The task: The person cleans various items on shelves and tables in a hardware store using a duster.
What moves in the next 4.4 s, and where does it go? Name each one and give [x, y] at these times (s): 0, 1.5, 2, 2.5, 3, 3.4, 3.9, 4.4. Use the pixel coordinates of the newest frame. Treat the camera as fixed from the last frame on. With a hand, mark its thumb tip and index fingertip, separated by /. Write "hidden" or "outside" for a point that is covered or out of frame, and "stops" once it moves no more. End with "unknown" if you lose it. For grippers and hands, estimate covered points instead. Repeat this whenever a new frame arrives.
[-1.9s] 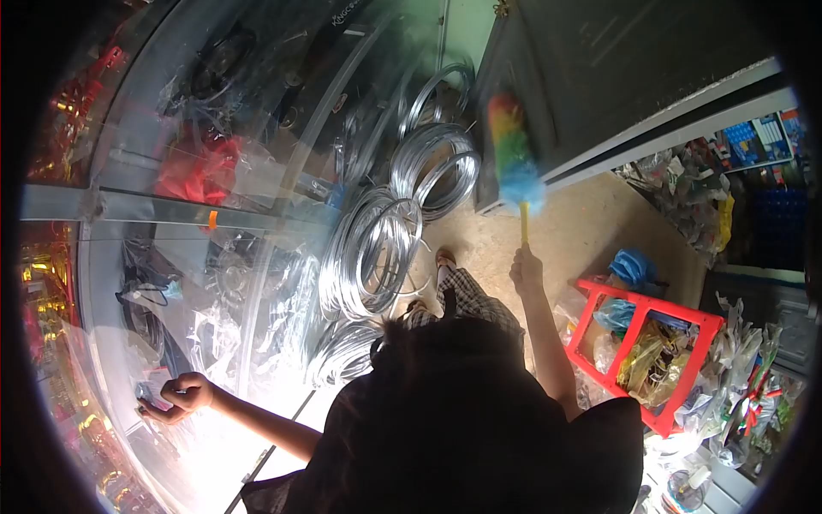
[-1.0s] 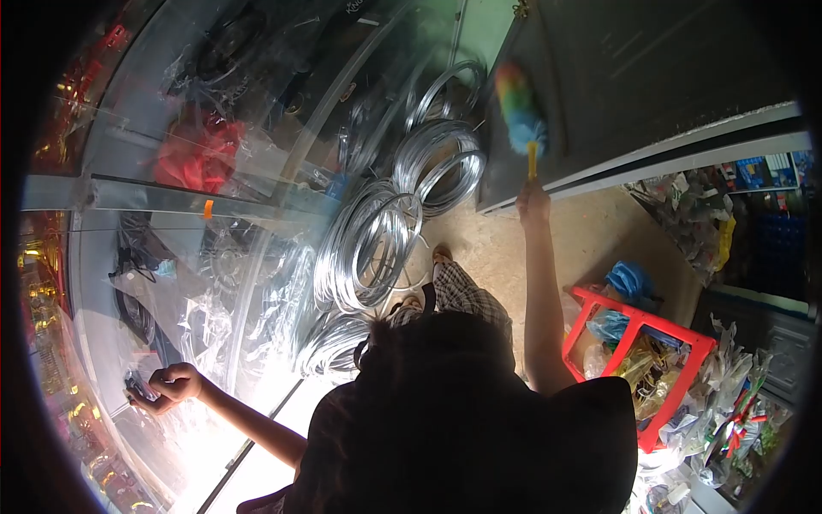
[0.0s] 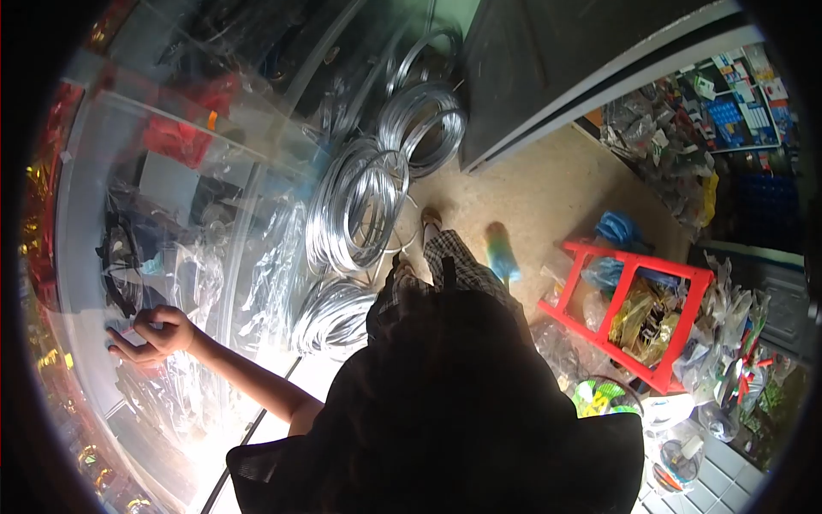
rainbow feather duster: [502, 254] [487, 399] [469, 397] [465, 386] [537, 394] [657, 395] [633, 387] [606, 368]
left hand: [143, 313]/[151, 312] [486, 334]/[481, 327] [530, 286]/[527, 279] [449, 279]/[445, 274] [524, 239]/[511, 255] [536, 252]/[519, 272] [444, 218]/[451, 240] [489, 255]/[491, 270]
right hand: [507, 281]/[504, 290] [461, 404]/[456, 404] [438, 397]/[430, 396] [436, 385]/[426, 383] [495, 409]/[487, 411] [598, 449]/[600, 447] [592, 439]/[590, 437] [549, 393]/[542, 389]

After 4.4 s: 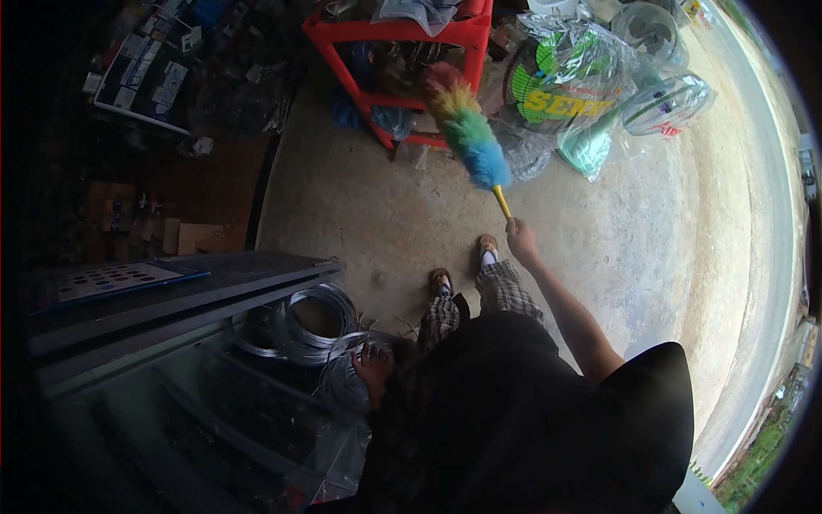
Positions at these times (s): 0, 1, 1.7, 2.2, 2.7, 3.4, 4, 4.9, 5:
rainbow feather duster: [471, 134] [453, 126] [447, 103] [454, 135] [418, 96] [420, 123] [423, 91] [376, 122] [384, 112]
left hand: [347, 355]/[363, 342] [364, 322]/[375, 320] [323, 213]/[326, 210] [342, 261]/[346, 260] [320, 219]/[325, 228] unknown
right hand: [510, 219]/[509, 225] [470, 205]/[473, 220] [475, 194]/[475, 209] [472, 230]/[468, 244] [403, 156]/[397, 172] [432, 204]/[431, 219] [416, 159]/[414, 175] [378, 184]/[374, 203] [393, 176]/[390, 196]

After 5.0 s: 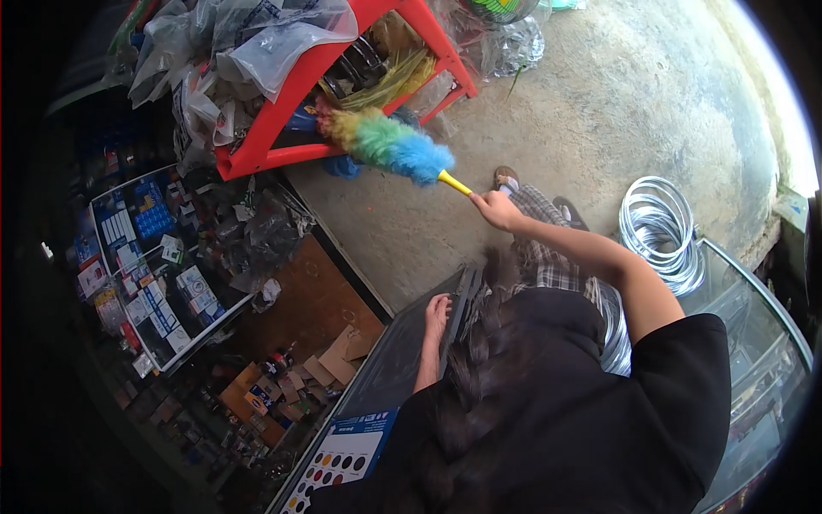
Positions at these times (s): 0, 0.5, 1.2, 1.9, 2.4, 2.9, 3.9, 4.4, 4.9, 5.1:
rainbow feather duster: [392, 145] [371, 152] [423, 78] [396, 66] [427, 197] [385, 91] [423, 138] [431, 65] [477, 132] [423, 208]
left hand: [445, 298]/[449, 295] [447, 306]/[451, 301] [440, 295]/[443, 288] [432, 286]/[435, 278] [445, 304]/[446, 296] [451, 309]/[452, 303] [418, 279]/[423, 288] [415, 273]/[413, 266] [432, 268]/[444, 270] [407, 260]/[413, 258]
right hand: [471, 195]/[484, 211] [461, 200]/[479, 227] [525, 149]/[537, 166] [474, 129]/[492, 148] [549, 193]/[570, 196] [495, 138]/[510, 151] [539, 179]/[558, 194] [501, 141]/[517, 165] [589, 229]/[614, 232] [552, 231]/[574, 224]

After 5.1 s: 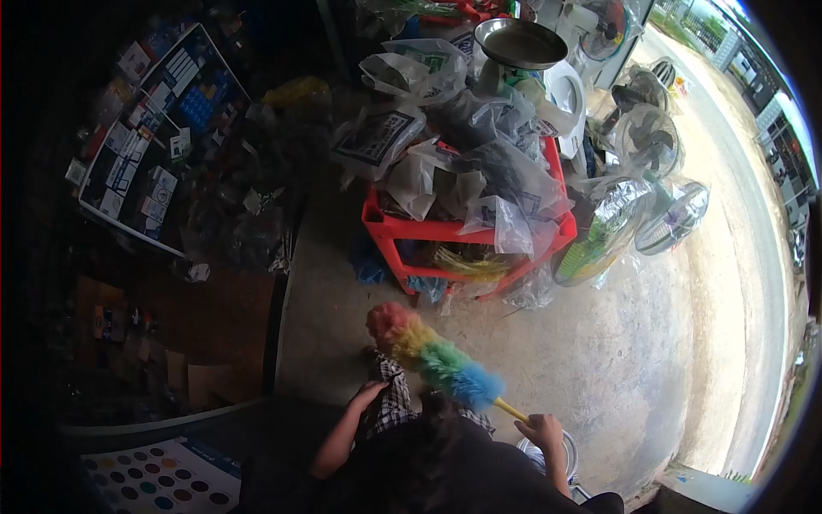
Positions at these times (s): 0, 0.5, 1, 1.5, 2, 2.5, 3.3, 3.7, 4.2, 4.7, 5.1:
rainbow feather duster: [443, 364] [279, 224] [282, 157] [308, 92] [362, 49] [377, 37] [391, 37] [397, 28] [399, 24] [397, 20] [395, 39]
left hand: [388, 383]/[386, 384] [300, 293]/[312, 294] [273, 205]/[278, 206] [282, 102]/[281, 103] [289, 68]/[288, 67] [302, 74]/[301, 79] outside [422, 2]/[425, 7] outside/[421, 2] outside outside
right hand: [518, 424]/[531, 427] [309, 281]/[311, 286] [278, 195]/[278, 199] [302, 102]/[299, 102] [347, 64]/[348, 69] [349, 51]/[349, 57] [360, 45]/[361, 52] [361, 34]/[362, 39] [366, 26]/[366, 31] [366, 21]/[366, 26] [342, 39]/[339, 41]

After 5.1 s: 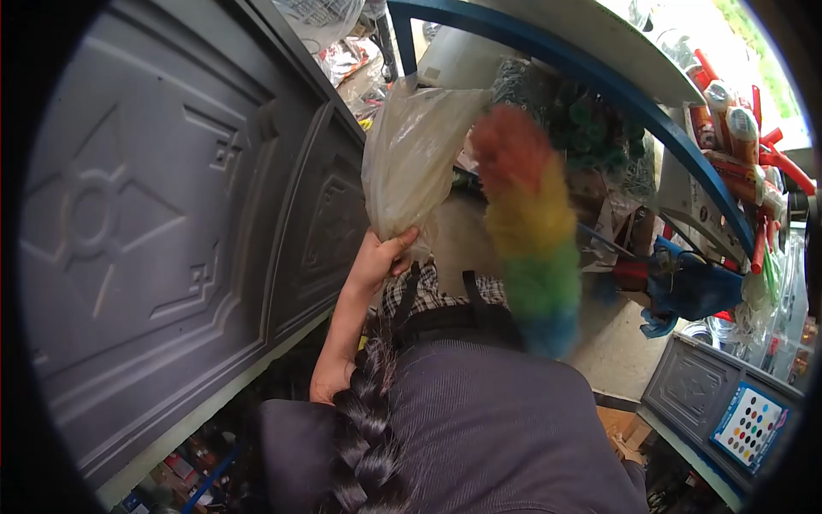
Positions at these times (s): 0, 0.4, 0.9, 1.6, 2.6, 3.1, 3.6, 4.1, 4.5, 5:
rainbow feather duster: [534, 244] [438, 220] [460, 232] [367, 181] [410, 171] [409, 159] [408, 162] [429, 241] [413, 220] [459, 226]
translucent white plastic bag: [411, 161] [395, 227] [383, 243] [402, 281] [433, 267] [444, 270] [383, 240] [346, 226] [348, 214] [361, 213]
left hand: [415, 231]/[413, 228] [406, 268]/[402, 262] [385, 292]/[382, 295] [396, 275]/[399, 278] [423, 306]/[414, 282] [451, 314]/[425, 249] [368, 217]/[381, 220] [324, 206]/[334, 202] [316, 213]/[336, 202] [302, 229]/[325, 218]
right hand: [550, 369]/[549, 373] [536, 308]/[543, 312] [523, 310]/[530, 321] [422, 285]/[432, 265] [459, 264]/[467, 273] [456, 250]/[461, 260] [462, 244]/[463, 246] [482, 293]/[484, 298] [466, 300]/[467, 308] [491, 327]/[498, 335]

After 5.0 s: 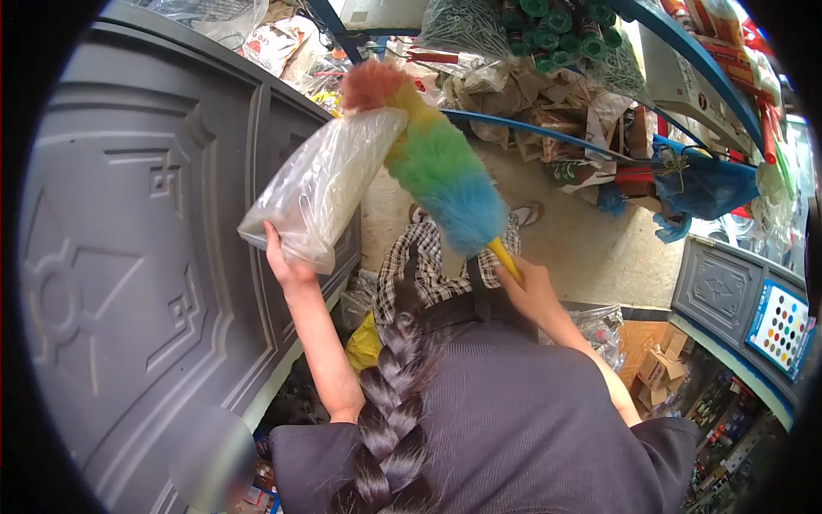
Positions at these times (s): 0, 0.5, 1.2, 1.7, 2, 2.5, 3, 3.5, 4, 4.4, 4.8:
rainbow feather duster: [434, 164] [313, 149] [311, 107] [312, 131] [312, 134] [354, 148] [419, 143] [443, 200] [448, 206] [446, 207] [430, 186]
translucent white plastic bag: [324, 184] [363, 257] [346, 267] [376, 221] [394, 234] [351, 236] [322, 199] [314, 196] [264, 171] [268, 176] [272, 180]
left hand: [265, 222]/[288, 202] [344, 271]/[361, 264] [344, 330]/[335, 275] [408, 227]/[338, 186] [403, 247]/[373, 218] [317, 217]/[340, 200] [253, 221]/[277, 194] [240, 198]/[266, 172] [184, 193]/[209, 158] [188, 192]/[213, 157] [202, 189]/[228, 154]
right hand: [501, 269]/[511, 276] [412, 266]/[412, 224] [413, 243]/[418, 224] [428, 237]/[443, 223] [440, 249]/[452, 234] [488, 271]/[484, 259] [497, 245]/[495, 252] [492, 252]/[493, 258] [515, 270]/[515, 276] [503, 261]/[501, 264] [504, 261]/[504, 266]

